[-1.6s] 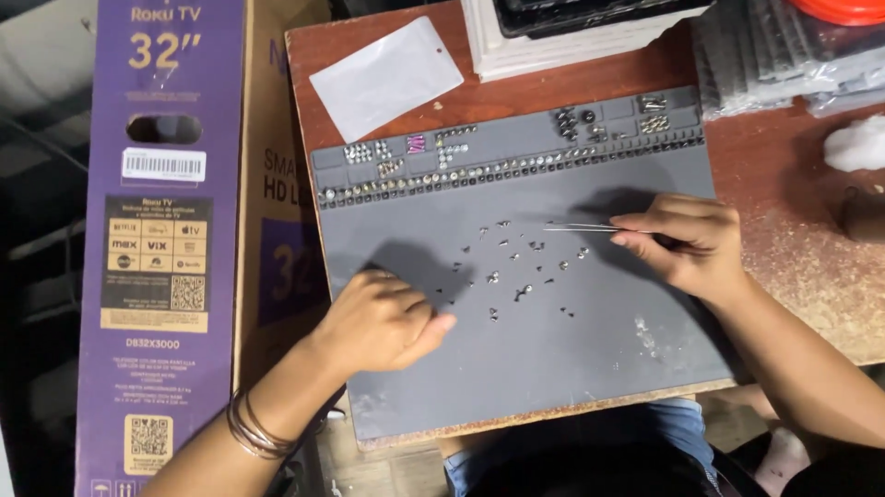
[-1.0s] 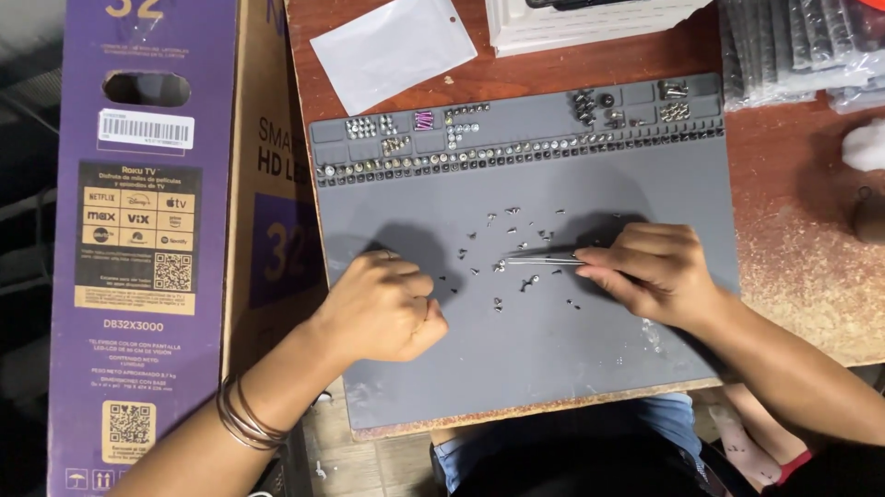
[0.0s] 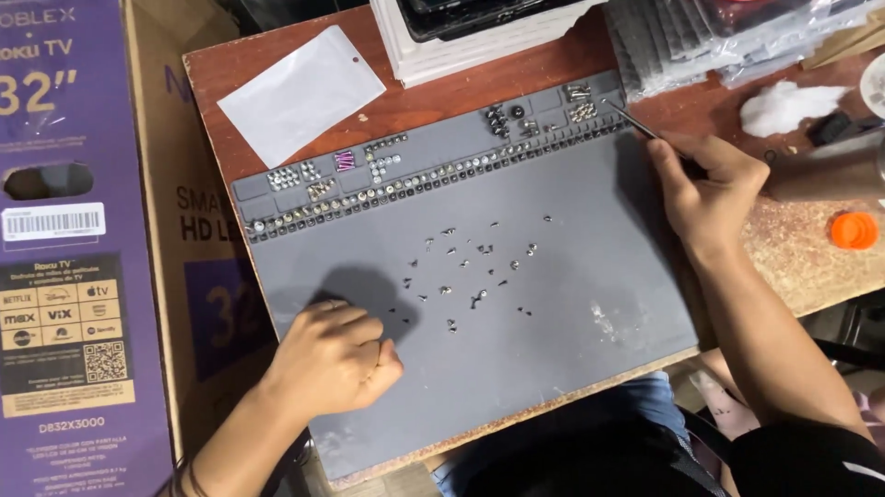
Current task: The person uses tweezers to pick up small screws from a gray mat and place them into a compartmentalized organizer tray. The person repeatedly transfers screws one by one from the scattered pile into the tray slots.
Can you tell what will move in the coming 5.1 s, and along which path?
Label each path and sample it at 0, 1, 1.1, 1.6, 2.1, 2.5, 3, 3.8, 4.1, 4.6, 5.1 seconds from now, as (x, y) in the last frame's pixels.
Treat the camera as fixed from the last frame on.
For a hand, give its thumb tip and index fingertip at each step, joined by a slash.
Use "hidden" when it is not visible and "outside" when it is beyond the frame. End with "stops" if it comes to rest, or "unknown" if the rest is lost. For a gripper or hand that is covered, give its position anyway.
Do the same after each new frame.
metal tweezers: (642, 128) (649, 132) (648, 151) (536, 288) (521, 289) (542, 268) (648, 133) (615, 158) (609, 175) (609, 178) (595, 191)
small silver screw: (483, 294) (483, 294) (483, 294) (483, 294) (482, 295) (503, 270) (613, 106) (578, 137) (571, 155) (571, 157) (559, 179)
right hand: (659, 140)/(658, 137) (662, 139)/(658, 132) (651, 161)/(655, 154) (560, 282)/(558, 280) (548, 285)/(544, 282) (567, 270)/(565, 268) (665, 147)/(664, 147) (636, 172)/(642, 163) (628, 189)/(635, 182) (628, 193)/(635, 184) (615, 202)/(620, 195)

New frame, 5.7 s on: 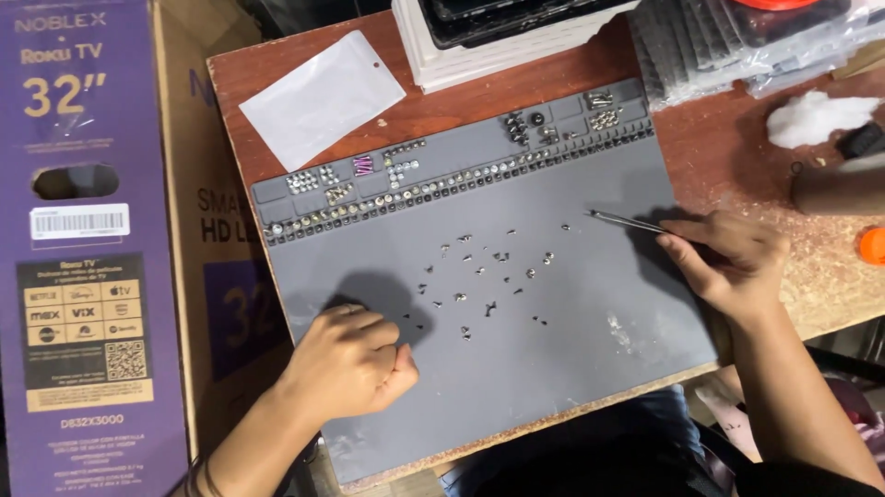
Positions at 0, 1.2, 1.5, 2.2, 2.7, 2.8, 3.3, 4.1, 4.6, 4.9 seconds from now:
metal tweezers: (636, 224) (646, 231) (644, 231) (342, 181) (339, 164) (343, 165) (352, 172) (443, 224) (509, 344) (511, 342)
small silver screw: (592, 213) (603, 217) (575, 213) (303, 185) (295, 167) (303, 166) (317, 173) hidden hidden hidden
left hand: (400, 343)/(365, 375) (400, 342)/(365, 374) (412, 342)/(379, 364) (409, 343)/(381, 368) (411, 349)/(385, 371) (412, 349)/(386, 371) (412, 348)/(386, 371) (407, 351)/(382, 369) (401, 333)/(361, 366) (401, 332)/(362, 364)
right hand: (663, 239)/(666, 228) (674, 246)/(674, 238) (672, 249)/(673, 238) (363, 177)/(363, 179) (365, 159)/(367, 166) (370, 160)/(372, 166) (370, 166)/(377, 173) (480, 230)/(480, 220) (537, 359)/(539, 344) (540, 356)/(541, 343)

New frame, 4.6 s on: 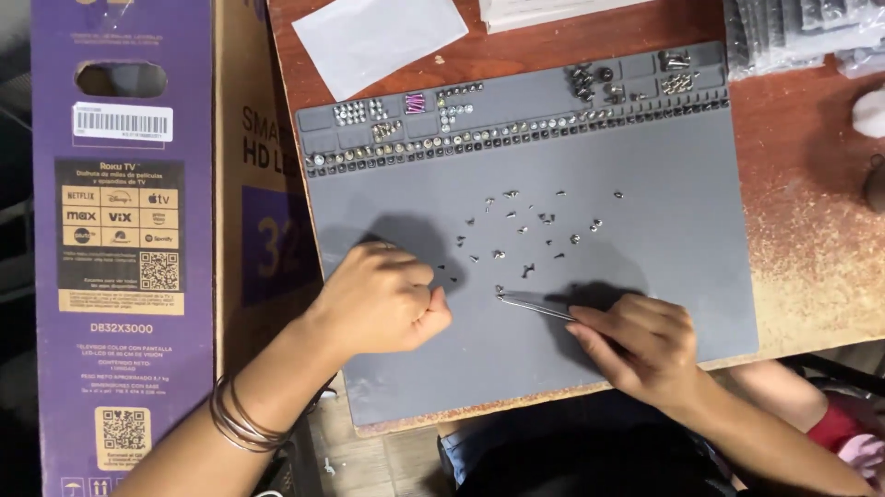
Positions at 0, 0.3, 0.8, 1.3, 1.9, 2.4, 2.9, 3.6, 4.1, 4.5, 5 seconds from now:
metal tweezers: (545, 309) (546, 308) (545, 301) (552, 305) (550, 306) (617, 263) (617, 263) (620, 261) (618, 259) (619, 259) (737, 113)
small silver screw: (575, 239) (575, 239) (575, 239) (575, 239) (575, 239) (575, 239) (575, 239) (575, 239) (575, 239) (579, 237) (702, 80)
left hand: (433, 286)/(390, 314) (434, 285)/(391, 312) (435, 290)/(399, 312) (435, 290)/(398, 314) (436, 292)/(399, 315) (436, 286)/(393, 313) (460, 290)/(408, 305) (460, 289)/(407, 308) (459, 291)/(405, 309) stops
right hand: (572, 327)/(576, 313) (576, 325)/(579, 312) (574, 313)/(568, 304) (585, 316)/(577, 308) (580, 317)/(574, 310) (645, 287)/(653, 274) (646, 287)/(650, 276) (651, 286)/(658, 276) (649, 280)/(652, 271) (648, 281)/(652, 273) (759, 130)/(754, 137)

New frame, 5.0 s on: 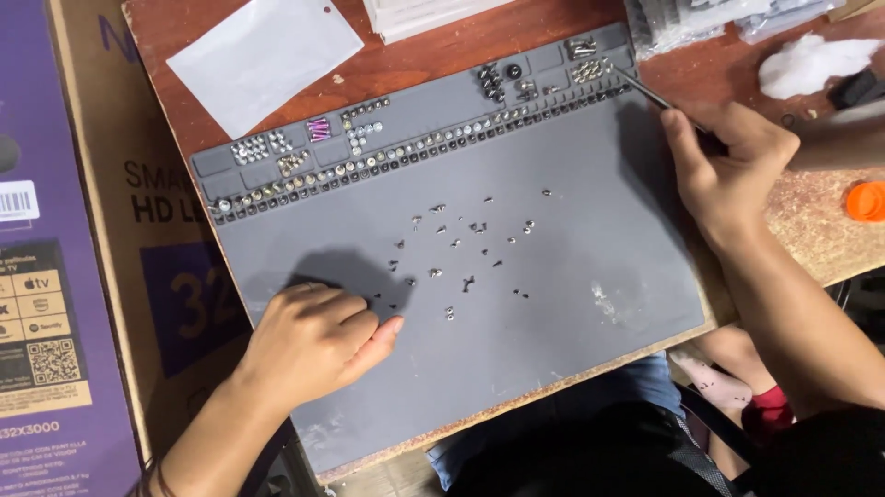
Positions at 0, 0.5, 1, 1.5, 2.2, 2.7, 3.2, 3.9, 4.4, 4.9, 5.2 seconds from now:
metal tweezers: (650, 94) (644, 89) (644, 89) (644, 90) (652, 97) (646, 91) (592, 201) (584, 203) (592, 212) (589, 224) (589, 229)
small silver screw: (546, 192) (546, 192) (546, 192) (546, 192) (546, 192) (546, 192) (546, 192) (539, 201) (546, 205) (545, 216) (547, 219)
right hand: (672, 109)/(670, 115) (668, 104)/(668, 103) (669, 103)/(668, 101) (667, 104)/(668, 98) (675, 109)/(677, 121) (671, 103)/(671, 105) (624, 211)/(627, 205) (614, 214)/(616, 207) (623, 223)/(625, 217) (627, 233)/(628, 231) (623, 238)/(624, 231)

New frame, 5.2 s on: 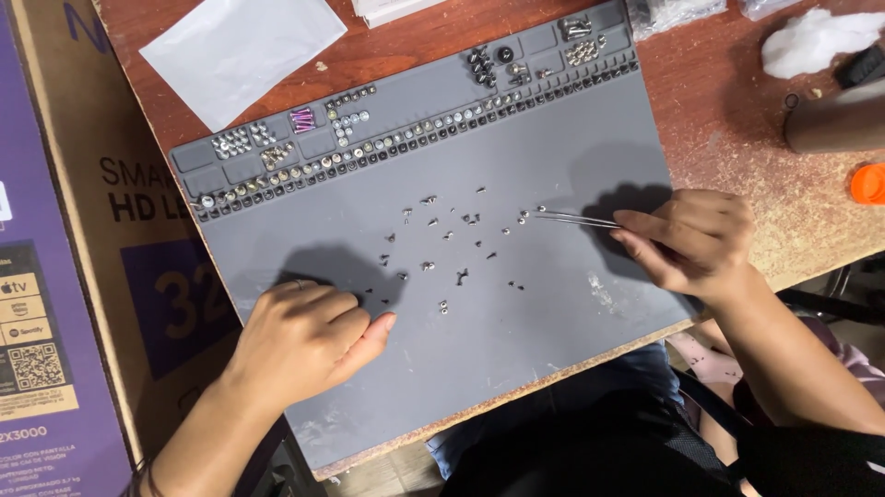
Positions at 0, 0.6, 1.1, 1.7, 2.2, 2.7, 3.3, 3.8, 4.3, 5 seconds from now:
metal tweezers: (584, 220) (571, 219) (629, 142) (648, 66) (648, 65) (550, 124) (365, 158) (314, 141) (315, 147) (424, 208)
small silver screw: (523, 215) (524, 214) (560, 138) (607, 39) (610, 38) (507, 105) (322, 151) (279, 134) (279, 139) hidden
left hand: (387, 315)/(330, 346) (387, 316)/(330, 347) (386, 316)/(329, 347) (385, 316)/(328, 348) (385, 318)/(328, 348) (389, 318)/(337, 346) (386, 324)/(344, 349) (384, 326)/(344, 349) (386, 326)/(348, 349) (372, 346)/(341, 371)
right hand: (619, 229)/(620, 221) (601, 230)/(603, 223) (658, 156)/(653, 163) (671, 79)/(669, 76) (673, 77)/(668, 76) (580, 143)/(580, 134) (405, 159)/(396, 157) (343, 141)/(347, 142) (345, 147)/(346, 148) (460, 214)/(461, 202)

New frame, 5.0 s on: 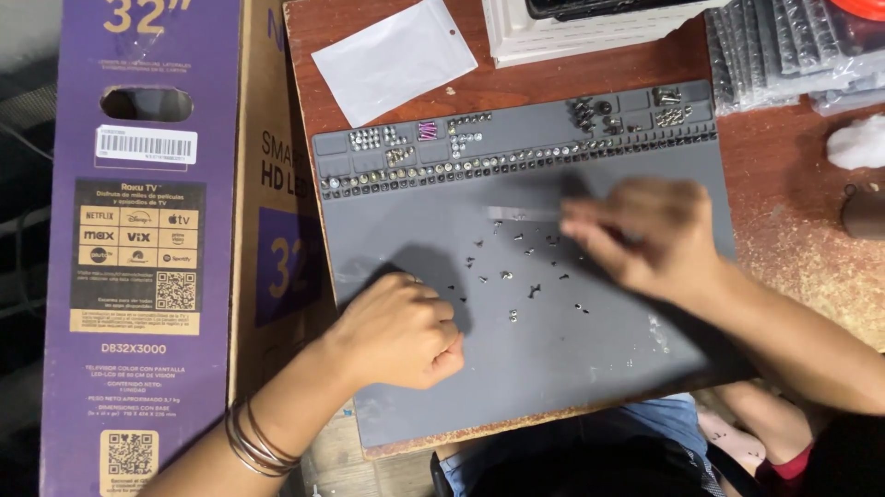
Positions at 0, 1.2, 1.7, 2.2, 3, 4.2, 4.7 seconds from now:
metal tweezers: (532, 214) (534, 286) (512, 236) (447, 144) (438, 145) (520, 251) (543, 235)
small silver screw: (483, 279) (492, 280) (472, 227) (412, 135) (404, 135) hidden hidden
small silver screw: (498, 225) (498, 225) hidden hidden hidden (479, 242) (498, 222)
right hand: (566, 224)/(567, 214) (566, 295)/(563, 289) (549, 247)/(546, 238) (472, 150)/(471, 150) (462, 151)/(465, 150) (551, 258)/(547, 249) (575, 247)/(573, 237)

